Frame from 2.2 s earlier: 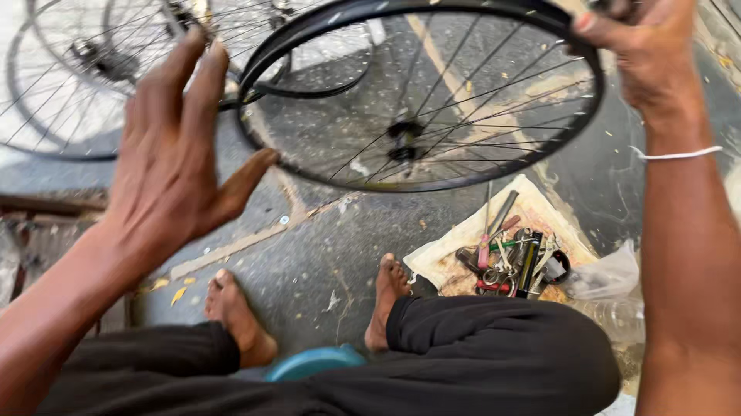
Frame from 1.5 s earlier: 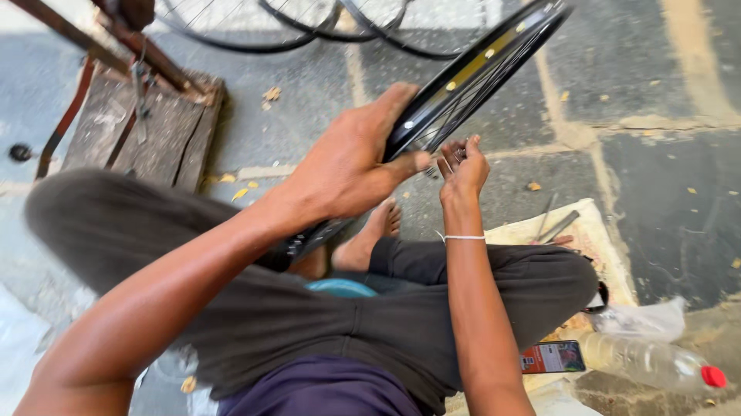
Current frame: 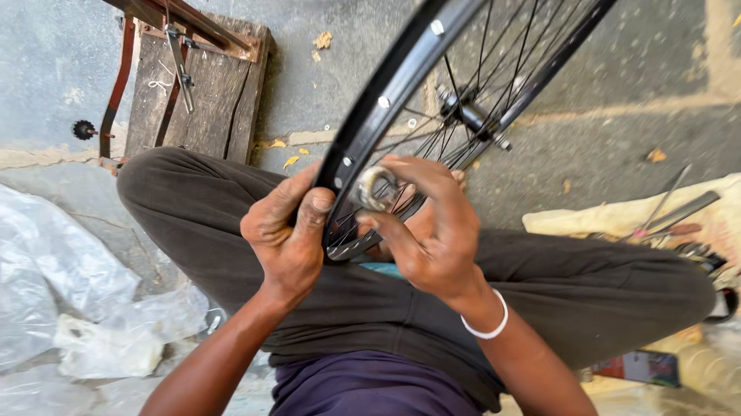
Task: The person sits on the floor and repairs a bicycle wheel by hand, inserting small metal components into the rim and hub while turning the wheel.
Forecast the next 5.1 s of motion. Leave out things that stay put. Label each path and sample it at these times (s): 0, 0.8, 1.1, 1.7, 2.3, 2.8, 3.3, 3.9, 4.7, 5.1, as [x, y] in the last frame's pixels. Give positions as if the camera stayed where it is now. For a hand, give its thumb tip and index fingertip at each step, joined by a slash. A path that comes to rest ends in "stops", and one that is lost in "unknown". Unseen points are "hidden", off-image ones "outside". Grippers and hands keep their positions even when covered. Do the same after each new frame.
black spoked bicycle wheel: [463, 113] [479, 132] [482, 135] [477, 134] [480, 136] [483, 136] [485, 138] [496, 140] [489, 135] [487, 131]
round metal spoke wrench: [377, 188] [342, 192] [346, 200] [331, 187] [331, 187] [337, 188] [338, 183] [353, 173] [364, 208] [356, 198]
left hand: [325, 195]/[321, 161] [299, 200]/[305, 187] [294, 203]/[297, 188] [293, 190]/[298, 174] [298, 188]/[303, 177] [302, 183]/[312, 178] [300, 187]/[308, 192] [285, 157]/[323, 151] [328, 208]/[335, 195] [315, 199]/[326, 188]
right hand: [368, 214]/[398, 171] [352, 198]/[337, 177] [354, 220]/[351, 202] [333, 198]/[333, 150] [332, 199]/[338, 165] [336, 202]/[343, 144] [343, 219]/[338, 159] [348, 188]/[353, 169] [374, 203]/[371, 176] [362, 238]/[360, 186]

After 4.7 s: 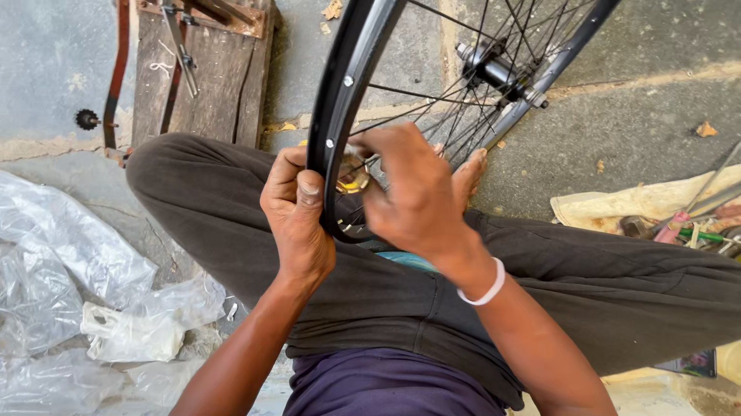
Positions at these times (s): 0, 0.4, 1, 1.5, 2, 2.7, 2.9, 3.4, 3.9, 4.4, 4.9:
black spoked bicycle wheel: [486, 73] [483, 69] [481, 69] [488, 67] [471, 75] [469, 81] [469, 72] [480, 74] [483, 71] [491, 72] [480, 83]
round metal spoke wrench: [351, 173] [337, 162] [335, 162] [365, 128] [323, 159] [325, 147] [400, 129] [344, 184] [336, 186] [351, 184] [338, 176]
left hand: [308, 177]/[320, 163] [293, 167]/[309, 156] [294, 163]/[309, 156] [288, 139]/[301, 168] [275, 167]/[283, 160] [254, 123]/[280, 128] [270, 102]/[297, 133] [305, 190]/[316, 181] [296, 187]/[304, 175] [304, 186]/[314, 170] [260, 159]/[294, 159]
right hand: [362, 167]/[354, 136] [350, 206]/[339, 148] [341, 191]/[334, 134] [358, 149]/[371, 112] [340, 203]/[325, 142] [317, 171]/[329, 151] [388, 153]/[419, 121] [352, 208]/[353, 187] [339, 217]/[330, 167] [351, 186]/[351, 150] [339, 192]/[344, 174]

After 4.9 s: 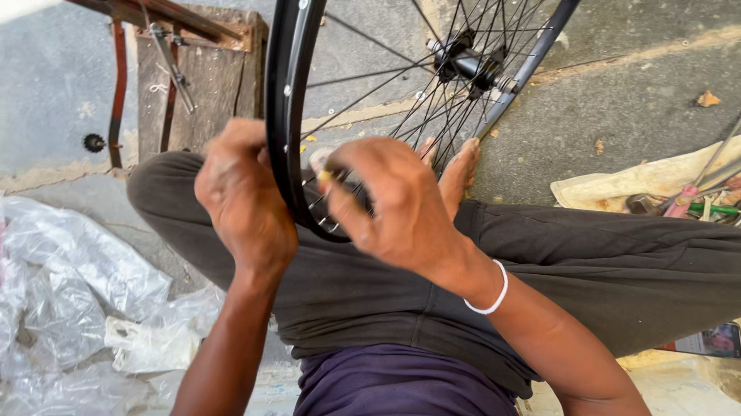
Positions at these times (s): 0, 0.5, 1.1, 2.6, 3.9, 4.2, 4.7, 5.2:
black spoked bicycle wheel: [461, 67] [467, 64] [467, 68] [465, 81] [468, 65] [472, 66] [467, 66] [459, 66]
round metal spoke wrench: [325, 169] [312, 138] [303, 146] [317, 153] [324, 153] [328, 159] [324, 155] [356, 136]
left hand: [243, 155]/[280, 154] [262, 142]/[277, 156] [254, 154]/[258, 124] [280, 153]/[286, 142] [277, 153]/[291, 141] [286, 160]/[299, 146] [279, 161]/[292, 150] [271, 94]/[304, 133]
right hand: [327, 185]/[331, 167] [330, 172]/[318, 123] [322, 177]/[317, 147] [318, 191]/[305, 136] [325, 178]/[325, 126] [339, 177]/[331, 127] [328, 172]/[345, 148] [344, 161]/[363, 132]

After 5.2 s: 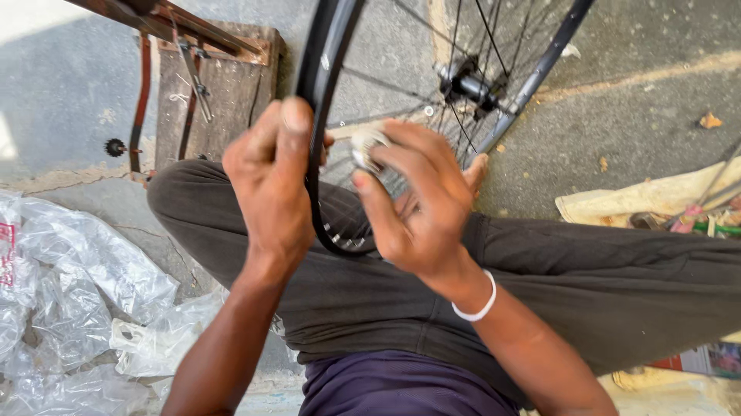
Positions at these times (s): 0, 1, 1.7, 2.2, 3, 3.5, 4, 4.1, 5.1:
black spoked bicycle wheel: [465, 88] [466, 86] [475, 84] [475, 89] [481, 93] [482, 100] [492, 93] [492, 89] [473, 88]
round metal spoke wrench: [369, 150] [321, 183] [323, 181] [333, 189] [340, 188] [347, 190] [366, 199] [355, 202] [337, 197]
left hand: [292, 111]/[320, 147] [281, 182]/[290, 168] [289, 183]/[303, 171] [292, 188]/[297, 174] [298, 188]/[306, 183] [310, 187]/[322, 177] [321, 199]/[343, 207] [322, 204]/[340, 203] [296, 199]/[309, 187]
right hand: [358, 173]/[376, 147] [319, 206]/[326, 159] [328, 207]/[340, 172] [328, 200]/[327, 171] [340, 214]/[336, 171] [342, 216]/[355, 195] [374, 223]/[374, 189] [362, 224]/[359, 178] [344, 219]/[349, 188]

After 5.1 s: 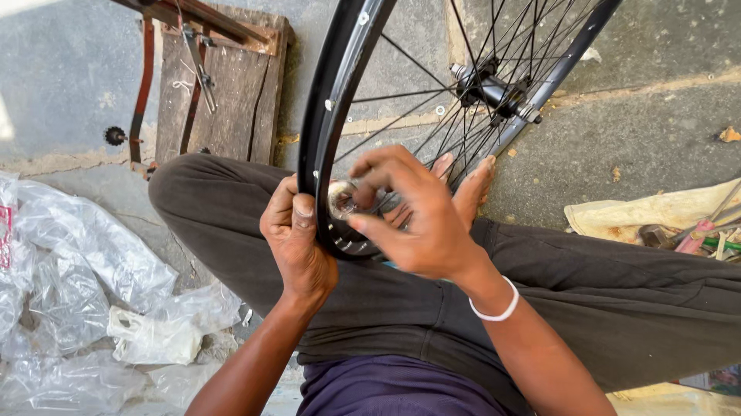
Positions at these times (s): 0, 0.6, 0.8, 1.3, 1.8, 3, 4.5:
round metal spoke wrench: [343, 200] [349, 197] [346, 197] [363, 165] [323, 159] [334, 168] [343, 184]
left hand: [302, 200]/[314, 187] [311, 202]/[328, 190] [310, 194]/[328, 178] [272, 169]/[315, 166] [277, 156]/[291, 156] [294, 164]/[298, 143] [304, 184]/[314, 169]
right hand: [350, 223]/[355, 191] [364, 224]/[369, 206] [359, 207]/[359, 190] [352, 185]/[365, 165] [341, 187]/[322, 137] [333, 208]/[324, 142] [367, 224]/[358, 196]

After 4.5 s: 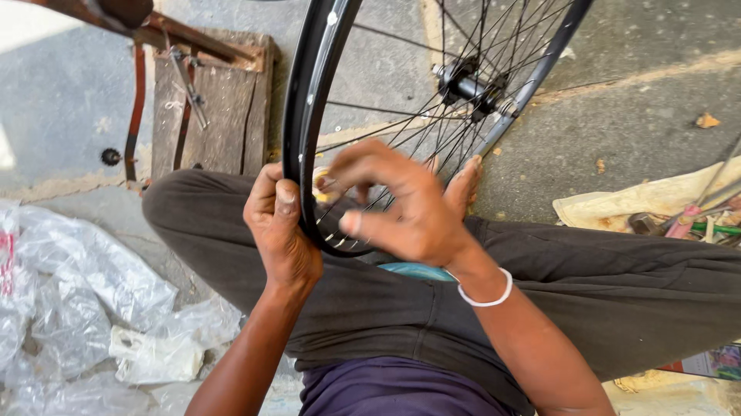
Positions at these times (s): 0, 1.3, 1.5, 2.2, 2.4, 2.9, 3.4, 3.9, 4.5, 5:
black spoked bicycle wheel: [463, 88] [462, 88] [457, 86] [458, 86] [464, 94] [474, 95] [478, 78] [477, 87] [476, 77] [463, 85]
round metal spoke wrench: [323, 187] [329, 192] [354, 162] [307, 194] [322, 209] [331, 192] [330, 175] [337, 175] [333, 169] [391, 156]
left hand: [284, 189]/[295, 174] [269, 178]/[298, 165] [275, 151]/[303, 171] [268, 202]/[275, 193] [278, 216]/[290, 188] [298, 192]/[314, 169] [298, 179]/[310, 178] [307, 184]/[322, 161] [297, 180]/[321, 160] [292, 114]/[317, 143]
right hand: [350, 225]/[338, 198] [325, 214]/[328, 179] [345, 187]/[362, 161] [320, 204]/[315, 178] [321, 206]/[333, 188] [322, 216]/[342, 202] [343, 203]/[337, 156] [335, 207]/[349, 189] [334, 201]/[355, 199] [387, 176]/[406, 158]

